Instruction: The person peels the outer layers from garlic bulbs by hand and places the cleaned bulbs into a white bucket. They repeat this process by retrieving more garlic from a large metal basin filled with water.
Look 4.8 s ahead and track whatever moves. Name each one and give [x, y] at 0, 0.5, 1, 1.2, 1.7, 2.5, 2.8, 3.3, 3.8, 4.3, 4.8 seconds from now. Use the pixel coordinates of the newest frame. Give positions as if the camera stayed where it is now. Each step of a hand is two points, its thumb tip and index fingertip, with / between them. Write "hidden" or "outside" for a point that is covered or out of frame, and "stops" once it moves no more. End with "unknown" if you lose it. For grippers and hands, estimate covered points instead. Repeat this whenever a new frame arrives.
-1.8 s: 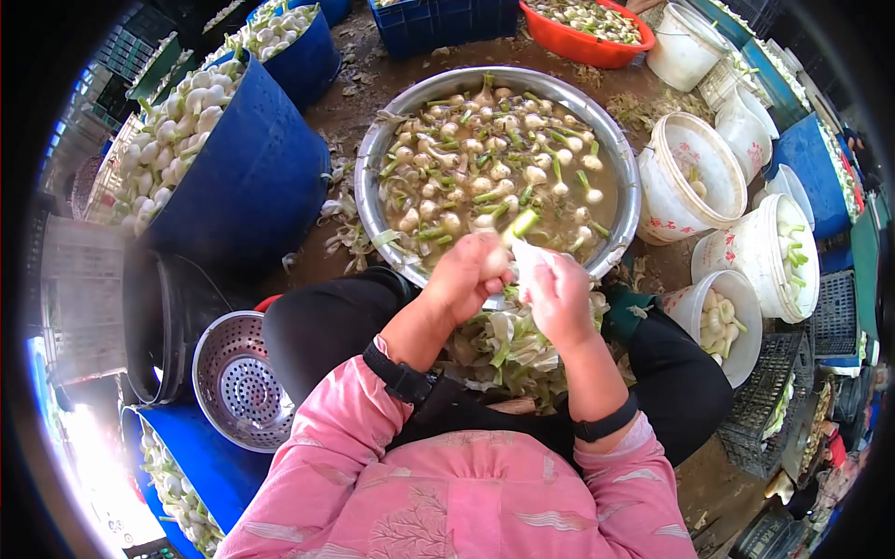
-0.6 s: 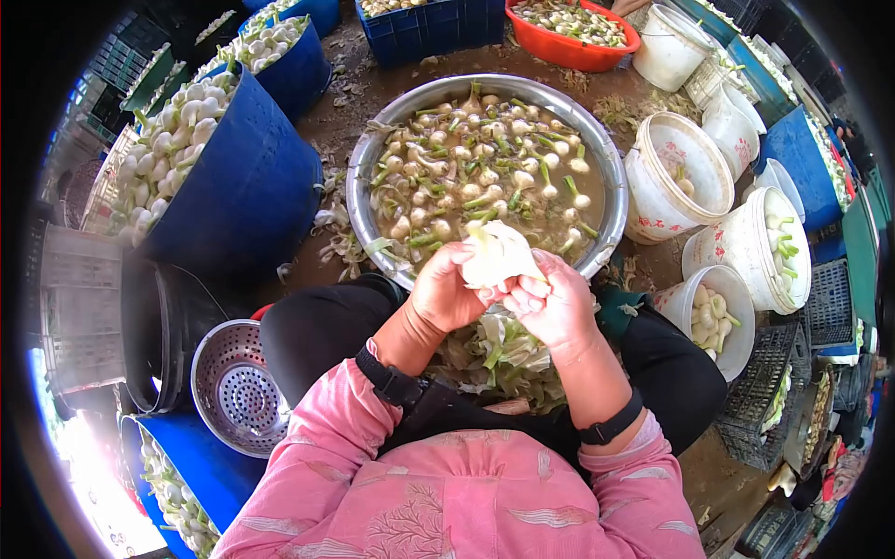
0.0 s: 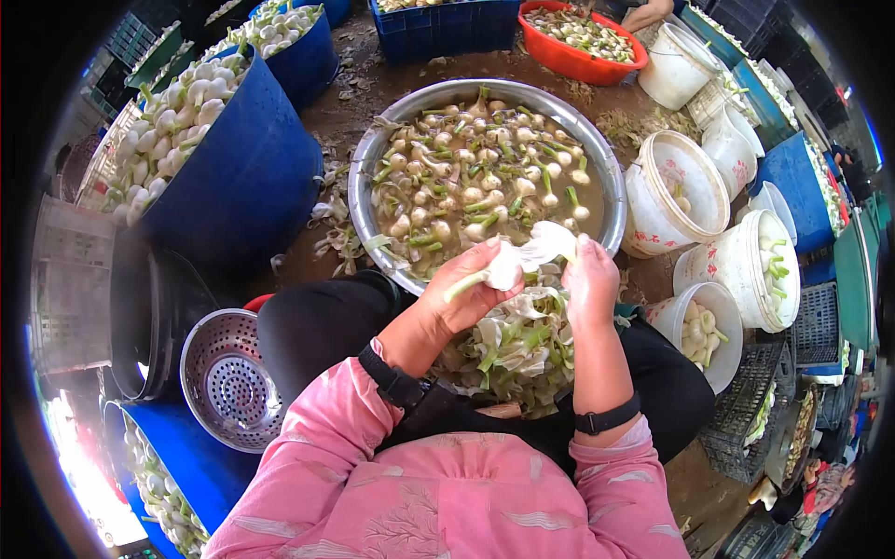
garlic bulb with green stem: [501, 271] [483, 264] [499, 276] [499, 283] [474, 252] [474, 257] [498, 272] [476, 258] [495, 261] hidden hidden
left hand: [494, 241]/[509, 247] [473, 233]/[494, 238] [482, 235]/[508, 266] [484, 243]/[511, 264] [454, 216]/[477, 229] [453, 218]/[486, 227] [484, 239]/[497, 253] [462, 227]/[494, 239] [478, 257]/[501, 259] [505, 273]/[506, 287] [498, 269]/[484, 289]
right hand: [590, 239]/[580, 245] [488, 293]/[498, 287] [543, 262]/[549, 253] [516, 272]/[517, 262] [516, 261]/[523, 242] [528, 277]/[542, 279] [521, 242]/[521, 256] [525, 290]/[532, 282] [487, 279]/[508, 243] [640, 261]/[636, 261] [589, 200]/[592, 199]

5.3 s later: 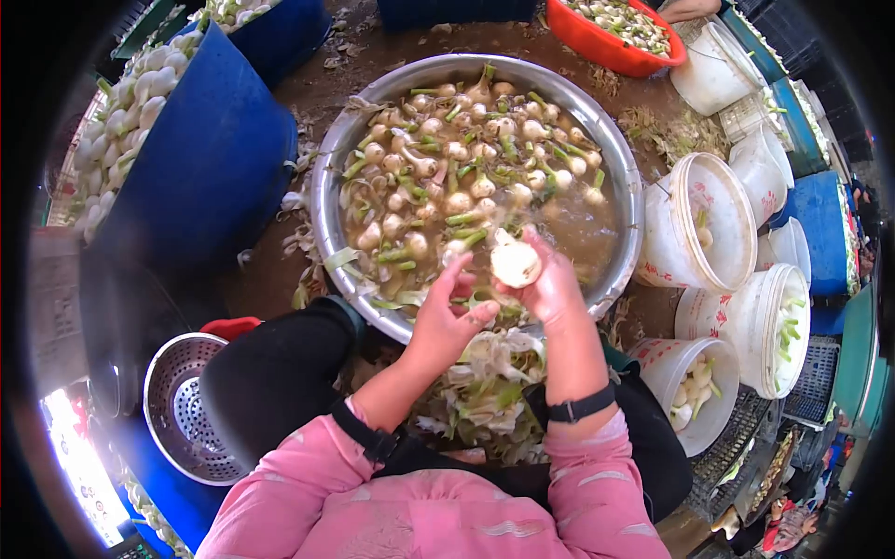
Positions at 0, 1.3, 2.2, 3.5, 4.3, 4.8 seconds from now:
garlic bulb with green stem: [515, 261] [458, 337] [474, 366] [429, 336] [462, 409] [522, 344]
left hand: [494, 306]/[467, 261] [465, 351]/[447, 310] [472, 400]/[494, 353] [390, 331]/[436, 311] [458, 438]/[472, 383] [476, 364]/[511, 373]
right hand: [531, 231]/[506, 244] [503, 352]/[503, 347] [541, 339]/[541, 335] [496, 375]/[507, 369] [505, 380]/[504, 361] [521, 325]/[513, 321]

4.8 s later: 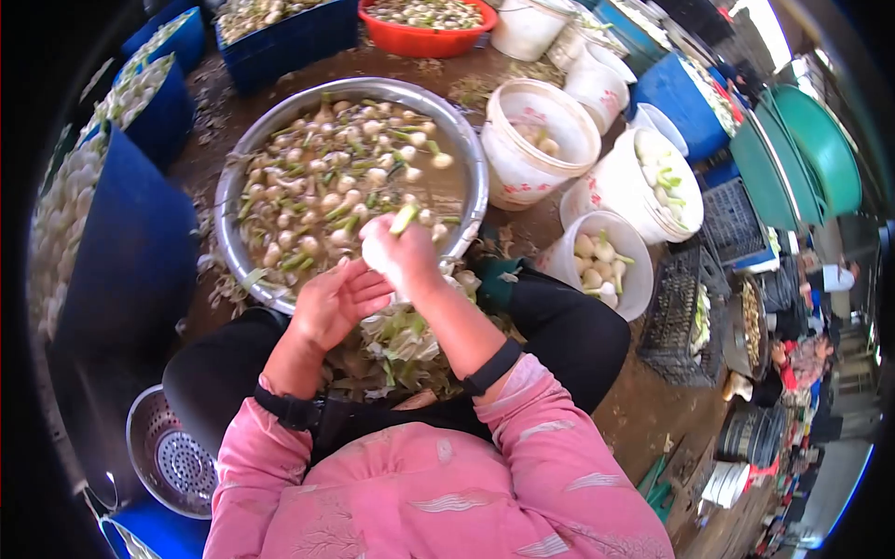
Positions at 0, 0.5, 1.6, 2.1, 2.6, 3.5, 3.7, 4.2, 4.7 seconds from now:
garlic bulb with green stem: hidden hidden [277, 230] [290, 245] [298, 231] [317, 248] [278, 246] [292, 252] [297, 253]
left hand: [346, 259]/[379, 263] [353, 265]/[364, 263] [323, 237]/[319, 219] [340, 255]/[327, 227] [335, 244]/[328, 221] [341, 258]/[335, 231] [264, 248]/[304, 226] [306, 237]/[329, 231] [315, 260]/[324, 231]
right hand: [375, 229]/[371, 233] [415, 222]/[417, 226] [364, 236]/[361, 218] [369, 245]/[373, 247] [365, 234]/[365, 228] [373, 240]/[380, 244] [425, 241]/[434, 243] [380, 247]/[376, 242] [350, 225]/[360, 238]

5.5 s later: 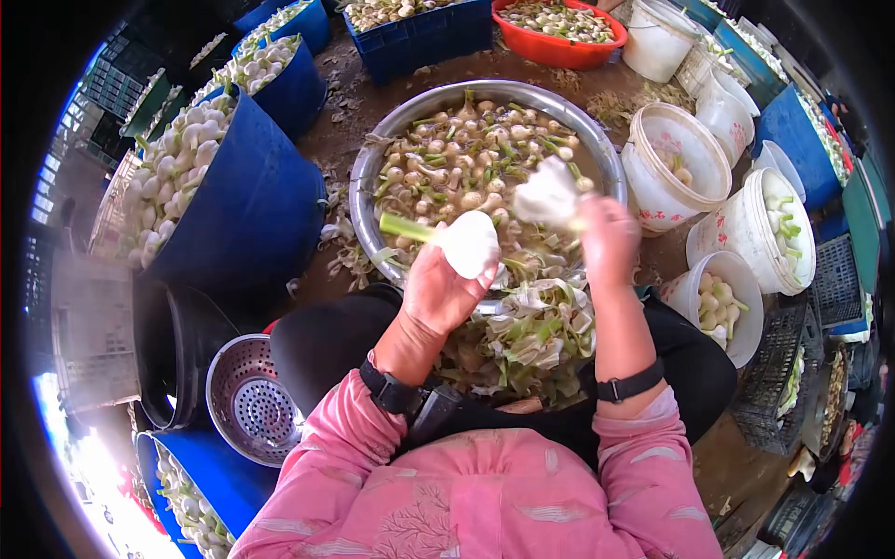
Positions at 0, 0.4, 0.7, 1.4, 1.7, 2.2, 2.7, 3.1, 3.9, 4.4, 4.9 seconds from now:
garlic bulb with green stem: [467, 243] [587, 218] [680, 141] hidden hidden hidden hidden hidden hidden hidden hidden
garlic bulb with green stem: hidden hidden hidden [500, 228] [489, 239] [483, 236] [486, 254] [498, 259] [514, 273] [498, 262] [497, 255]
left hand: [445, 231]/[474, 218] [493, 266]/[502, 264] [510, 257]/[515, 256] [486, 224]/[503, 221] [494, 245]/[485, 226] [462, 232]/[487, 230] [472, 241]/[503, 249] [508, 262]/[510, 249] [515, 276]/[525, 254] [492, 256]/[515, 239] [473, 243]/[498, 243]
right hand: [590, 194]/[578, 213] [613, 206]/[592, 204] [566, 188]/[565, 189] [523, 235]/[521, 217] [523, 246]/[520, 236] [557, 230]/[565, 244] [532, 262]/[528, 259] [542, 254]/[540, 251] [545, 266]/[545, 273] [579, 229]/[561, 245] [539, 270]/[551, 264]

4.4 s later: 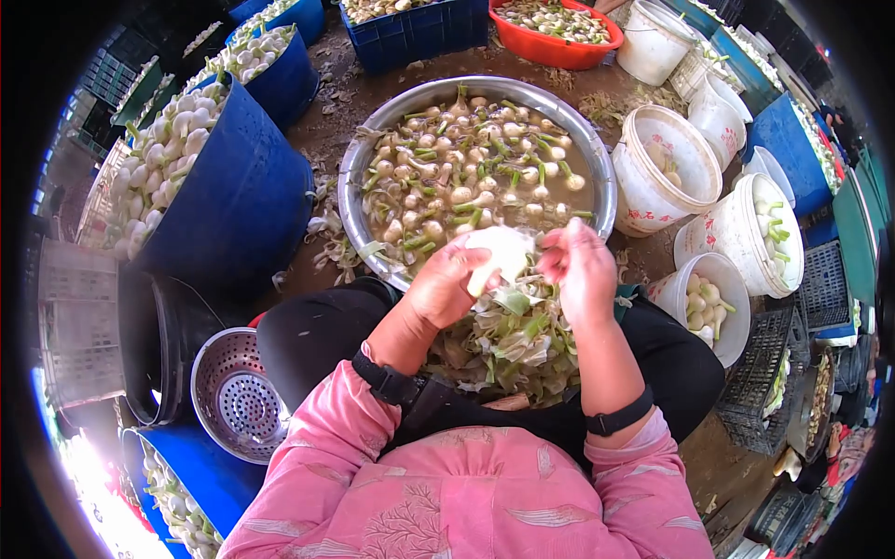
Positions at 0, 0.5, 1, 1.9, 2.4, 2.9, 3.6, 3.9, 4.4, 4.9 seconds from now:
garlic bulb with green stem: [491, 257] [489, 250] [638, 243] hidden hidden hidden hidden hidden hidden hidden
garlic bulb with green stem: hidden hidden hidden [530, 206] [514, 188] [495, 243] [503, 276] [488, 260] [484, 270] [511, 263]
left hand: [485, 250]/[508, 235] [465, 238]/[490, 238] [488, 260]/[498, 277] [504, 261]/[511, 273] [495, 239]/[497, 242] [501, 247]/[498, 228] [493, 271]/[513, 257] [486, 254]/[495, 247] [484, 256]/[500, 254] [509, 261]/[523, 247]
right hand: [573, 227]/[554, 242] [530, 267]/[542, 261] [656, 238]/[638, 232] [546, 214]/[544, 214] [514, 202]/[518, 179] [526, 252]/[524, 236] [570, 254]/[575, 264] [547, 262]/[542, 254] [538, 271]/[532, 276] [559, 262]/[557, 264]

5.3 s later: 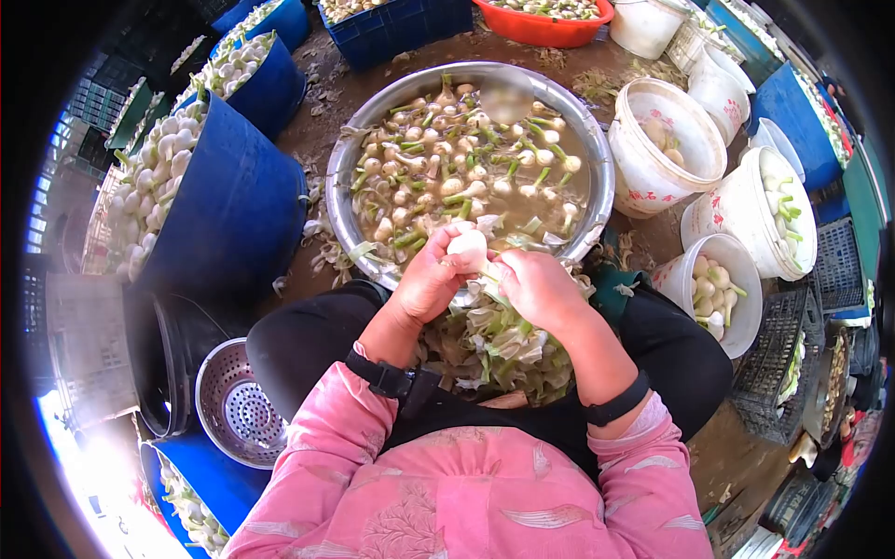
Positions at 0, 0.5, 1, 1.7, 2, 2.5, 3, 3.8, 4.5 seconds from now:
garlic bulb with green stem: [468, 252] [467, 262] [474, 273] [486, 278] [480, 298] [463, 286] [472, 278] hidden hidden
left hand: [465, 255]/[475, 226] [479, 262]/[473, 246] [473, 256]/[480, 261] [469, 270]/[481, 246] [476, 263]/[482, 272] [450, 280]/[492, 256] [486, 293]/[496, 265] [487, 320]/[467, 333] [489, 253]/[481, 240]
right hand: [500, 271]/[508, 274] [491, 276]/[502, 283] [492, 276]/[495, 276] [497, 271]/[492, 298] [486, 287]/[482, 317] [530, 267]/[503, 281] [579, 226]/[565, 240] [664, 213]/[658, 221] [504, 183]/[513, 193]

